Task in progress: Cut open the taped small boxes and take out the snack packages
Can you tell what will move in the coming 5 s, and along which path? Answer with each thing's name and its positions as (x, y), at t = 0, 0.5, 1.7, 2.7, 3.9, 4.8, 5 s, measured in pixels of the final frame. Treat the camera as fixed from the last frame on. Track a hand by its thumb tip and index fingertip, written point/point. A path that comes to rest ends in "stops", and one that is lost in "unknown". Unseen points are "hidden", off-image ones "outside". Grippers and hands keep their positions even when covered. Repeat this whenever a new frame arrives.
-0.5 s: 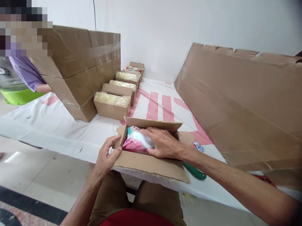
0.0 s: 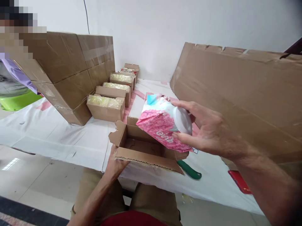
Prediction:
open small cardboard box: (144, 148) (157, 126) (157, 126) (157, 126) (157, 126) (160, 126) (145, 132)
pink wet wipes pack: (164, 123) (181, 130) (157, 64) (95, 125) (101, 122) stops
left hand: (130, 155)/(122, 143) (134, 133)/(126, 126) (129, 76)/(120, 54) (81, 134)/(83, 120) (120, 140)/(115, 127) (142, 125)/(139, 120) (124, 136)/(121, 127)
right hand: (175, 130)/(169, 105) (194, 135)/(183, 108) (207, 65)/(191, 50) (111, 137)/(115, 121) (158, 163)/(153, 162) (172, 136)/(172, 130) (161, 150)/(167, 135)

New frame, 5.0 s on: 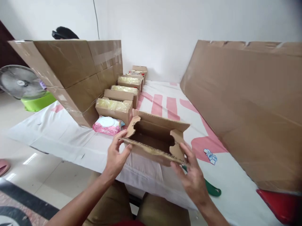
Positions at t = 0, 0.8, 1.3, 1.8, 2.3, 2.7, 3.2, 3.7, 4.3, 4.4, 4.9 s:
open small cardboard box: (153, 139) (99, 134) (99, 132) (99, 131) (102, 124) (102, 125) (98, 127) stops
left hand: (131, 143)/(127, 132) (90, 150)/(78, 144) (101, 150)/(83, 140) (103, 148)/(85, 138) (107, 140)/(90, 130) (106, 143)/(90, 134) (113, 159)/(114, 151) (111, 160)/(112, 154) (110, 159)/(111, 156) stops
right hand: (172, 159)/(178, 143) (119, 160)/(125, 141) (114, 155)/(122, 137) (115, 154)/(122, 137) (117, 146)/(124, 129) (118, 148)/(123, 134) (119, 176)/(113, 165) (114, 177)/(113, 174) (117, 173)/(113, 172) stops

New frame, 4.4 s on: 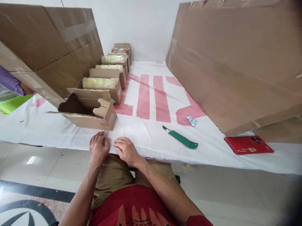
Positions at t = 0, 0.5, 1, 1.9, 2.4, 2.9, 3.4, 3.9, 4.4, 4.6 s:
blue and white stickers: (192, 121) (192, 121) (192, 121) (192, 121) (192, 121) (196, 125) (200, 125) (202, 126) (207, 122) (196, 121)
left hand: (107, 139)/(108, 136) (107, 139)/(107, 137) (103, 136)/(105, 133) (128, 133)/(130, 131) (197, 119)/(196, 118) (194, 126)/(193, 122) (196, 124)/(196, 122) (197, 127)/(194, 126) (202, 126)/(196, 124) (191, 126)/(184, 124)
right hand: (115, 148)/(112, 148) (115, 147)/(114, 147) (117, 143)/(114, 145) (168, 145)/(162, 145) (173, 151)/(168, 150) (172, 153)/(166, 152) (172, 154)/(167, 152) (172, 153)/(167, 152) (176, 151)/(170, 151) (178, 150)/(173, 150)

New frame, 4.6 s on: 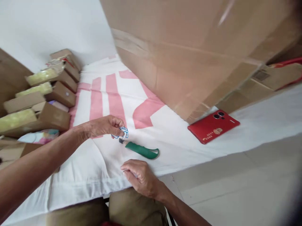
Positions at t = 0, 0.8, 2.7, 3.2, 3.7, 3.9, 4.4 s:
open small cardboard box: (21, 157) (21, 157) (21, 157) (21, 157) (21, 157) (21, 157) (31, 153)
blue and white stickers: (121, 132) outside outside outside outside hidden hidden
left hand: (126, 137)/(124, 134) outside outside/(0, 141) outside outside outside outside
right hand: (125, 171)/(119, 174) (60, 190)/(58, 191) unknown

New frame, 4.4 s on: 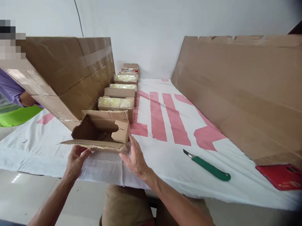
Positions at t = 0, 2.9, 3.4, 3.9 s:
green utility knife: (209, 166) (197, 146) (194, 144) (194, 143)
right hand: (121, 154)/(127, 136) (204, 155)/(208, 147) (200, 155)/(200, 146) (200, 155)/(200, 146)

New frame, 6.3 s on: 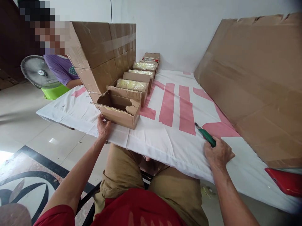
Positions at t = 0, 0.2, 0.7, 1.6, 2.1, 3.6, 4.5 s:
green utility knife: (207, 136) (206, 136) (206, 134) (198, 129) stops
taped small cardboard box: hidden hidden hidden hidden hidden (68, 99) (77, 102)
left hand: (109, 122)/(103, 114) (109, 122)/(104, 114) (109, 122)/(104, 115) (109, 122)/(106, 114) (109, 122)/(106, 113) (102, 124)/(97, 116) (60, 96)/(61, 99)
right hand: (207, 141)/(209, 135) (208, 141)/(208, 134) (205, 140)/(205, 135) (151, 123)/(152, 129) (135, 132)/(136, 136) (136, 134)/(137, 134) (85, 121)/(89, 109)

